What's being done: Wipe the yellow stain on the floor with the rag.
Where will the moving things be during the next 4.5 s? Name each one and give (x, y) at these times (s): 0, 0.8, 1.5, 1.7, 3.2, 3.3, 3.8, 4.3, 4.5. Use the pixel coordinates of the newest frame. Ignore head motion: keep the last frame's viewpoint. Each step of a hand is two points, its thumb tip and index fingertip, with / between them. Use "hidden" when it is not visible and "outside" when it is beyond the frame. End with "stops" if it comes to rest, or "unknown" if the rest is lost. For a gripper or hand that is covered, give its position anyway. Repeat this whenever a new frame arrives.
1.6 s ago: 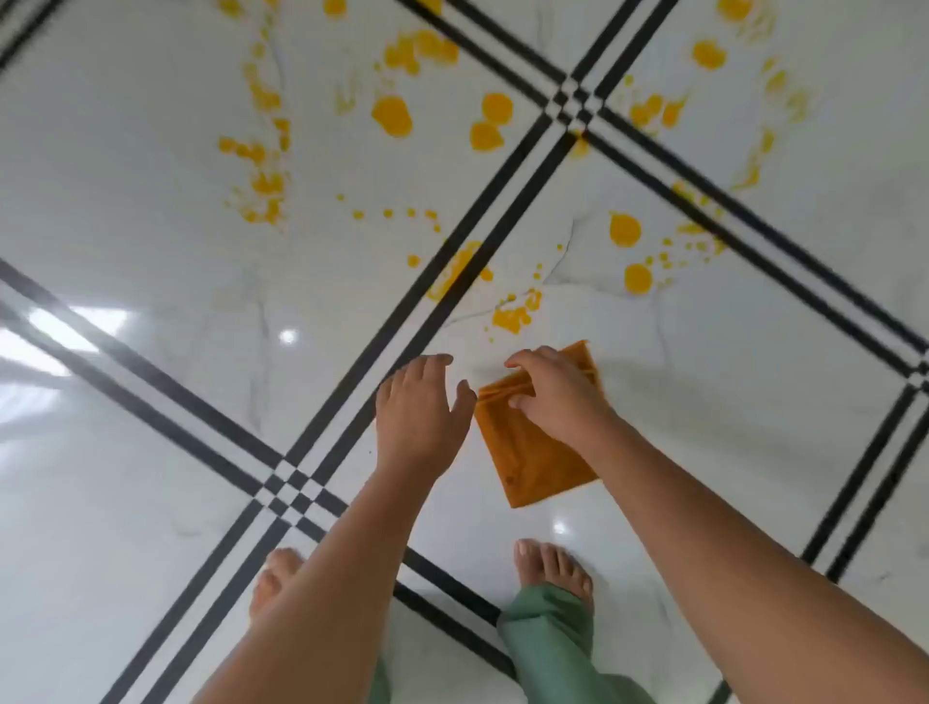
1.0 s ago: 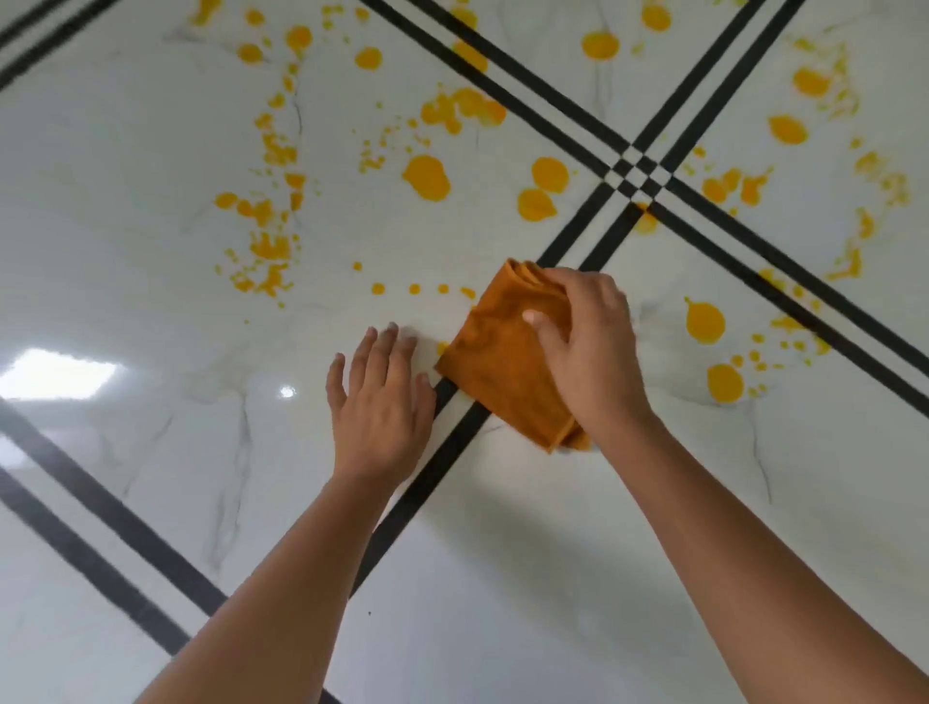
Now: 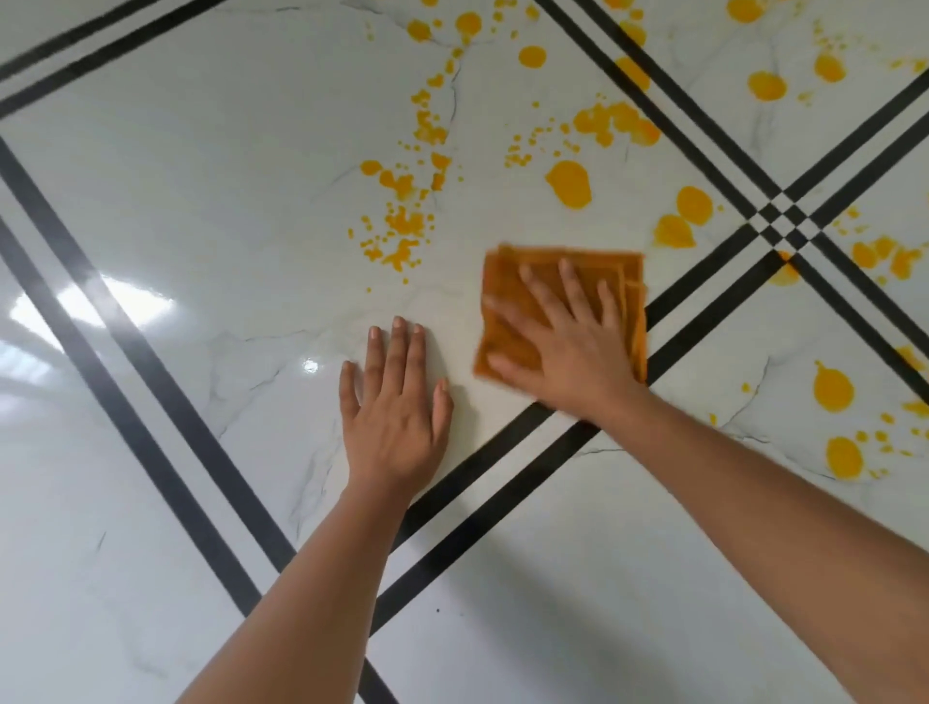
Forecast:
orange rag: (563, 322) (758, 352) (883, 413) (868, 411) outside outside outside outside outside
left hand: (440, 380)/(413, 324) (619, 390)/(596, 332) (878, 401)/(840, 328) (908, 446)/(878, 364) outside outside outside outside outside
right hand: (491, 355)/(491, 288) (679, 364)/(700, 308) (924, 416)/outside outside outside outside outside outside outside

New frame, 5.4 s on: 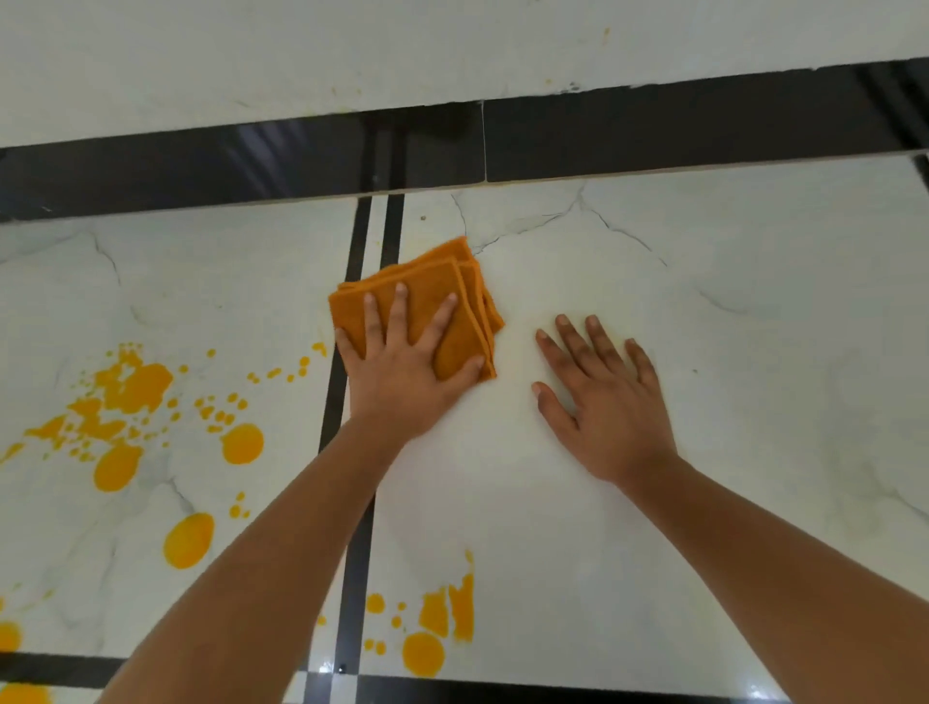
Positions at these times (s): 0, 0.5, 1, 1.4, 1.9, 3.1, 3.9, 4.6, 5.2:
orange rag: (415, 319) (372, 266) (393, 376) (418, 552) (338, 576) (571, 398) (550, 436) (512, 613) outside
left hand: (479, 354)/(441, 284) (433, 294)/(393, 233) (454, 421)/(427, 341) (475, 621)/(458, 507) (422, 621)/(363, 522) (647, 447)/(612, 363) (623, 495)/(583, 402) (458, 670)/(405, 567) outside
right hand: (543, 384)/(543, 330) (542, 385)/(543, 332) (543, 390)/(541, 330) (537, 457)/(537, 384) (539, 599)/(524, 484) (785, 478)/(776, 397) (791, 544)/(769, 447) (554, 577)/(562, 553) outside/(324, 657)

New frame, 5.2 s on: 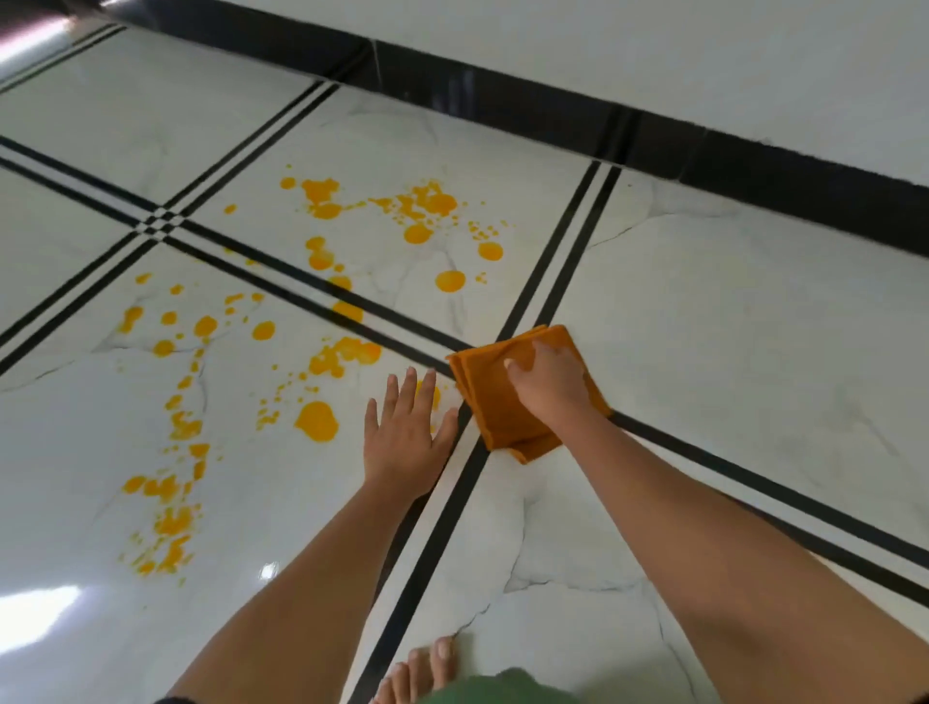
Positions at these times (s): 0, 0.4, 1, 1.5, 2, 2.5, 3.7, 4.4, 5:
orange rag: (528, 392) (517, 378) (434, 434) (416, 377) (338, 399) (348, 380) (354, 383) (394, 327) (476, 263)
left hand: (451, 405)/(428, 361) (400, 472)/(367, 418) (339, 479)/(289, 440) (296, 471)/(246, 441) (288, 467)/(233, 444) (291, 478)/(239, 456) (308, 446)/(261, 410) (443, 311)/(396, 278) (523, 268)/(491, 228)
right hand: (507, 354)/(528, 344) (463, 371)/(496, 332) (403, 467)/(390, 414) (371, 389)/(388, 346) (313, 437)/(290, 399) (327, 418)/(301, 378) (327, 410)/(310, 364) (461, 264)/(451, 246) (535, 213)/(530, 196)

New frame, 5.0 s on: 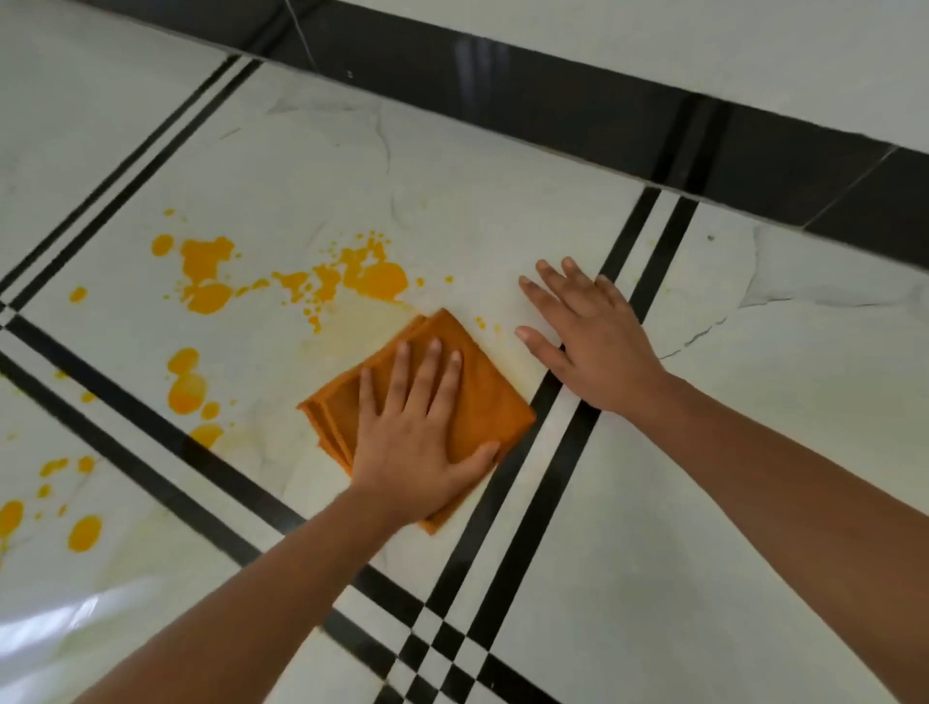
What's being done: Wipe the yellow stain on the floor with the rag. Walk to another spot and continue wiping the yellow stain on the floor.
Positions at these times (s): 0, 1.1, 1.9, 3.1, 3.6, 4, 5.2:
orange rag: (418, 418) (477, 304) (375, 186) (344, 328) (449, 242) (546, 263) (566, 371)
left hand: (498, 432)/(451, 341) (544, 322)/(513, 248) (438, 180)/(405, 132) (403, 347)/(389, 272) (526, 237)/(478, 187) (629, 277)/(593, 210) (479, 449)/(422, 384)
right hand: (522, 329)/(525, 274) (586, 249)/(590, 205) (482, 227)/(495, 193) (462, 262)/(483, 220) (645, 289)/(661, 251) (690, 308)/(705, 262) (611, 339)/(611, 340)

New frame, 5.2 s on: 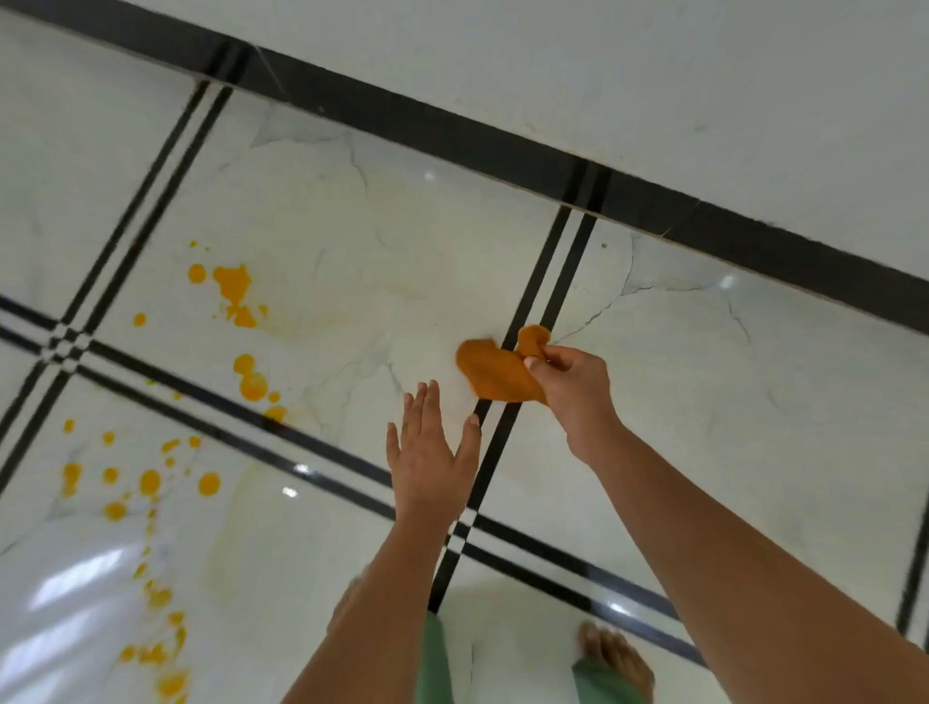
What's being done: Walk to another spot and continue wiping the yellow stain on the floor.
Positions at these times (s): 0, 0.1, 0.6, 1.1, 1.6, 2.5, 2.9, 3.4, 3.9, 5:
orange rag: (508, 367) (521, 406) hidden hidden hidden hidden hidden (13, 259) (253, 304) (233, 234)
left hand: (467, 412)/(430, 377) (457, 441)/(411, 399) unknown

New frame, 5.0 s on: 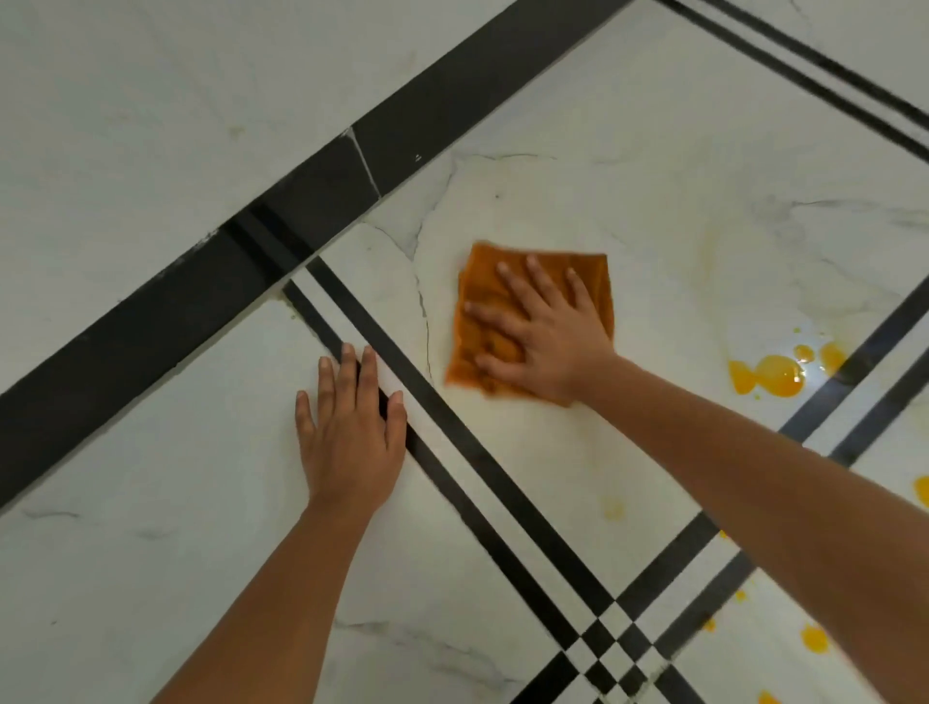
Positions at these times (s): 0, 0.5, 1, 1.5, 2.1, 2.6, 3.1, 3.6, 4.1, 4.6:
orange rag: (533, 324) (694, 292) (748, 311) (789, 220) (577, 137) (549, 253) (736, 266) (794, 355) (922, 460) outside
left hand: (395, 395)/(363, 347) (514, 318)/(487, 269) (634, 289)/(609, 246) (598, 217)/(574, 169) (486, 200)/(456, 166) (445, 269)/(413, 229) (609, 302)/(582, 249) (872, 404)/(862, 318) outside outside
right hand: (478, 350)/(470, 292) (622, 292)/(655, 241) (690, 316)/(703, 258) (733, 200)/(798, 170) (525, 136)/(557, 93) (514, 282)/(512, 220) (677, 268)/(707, 215) outside outside outside

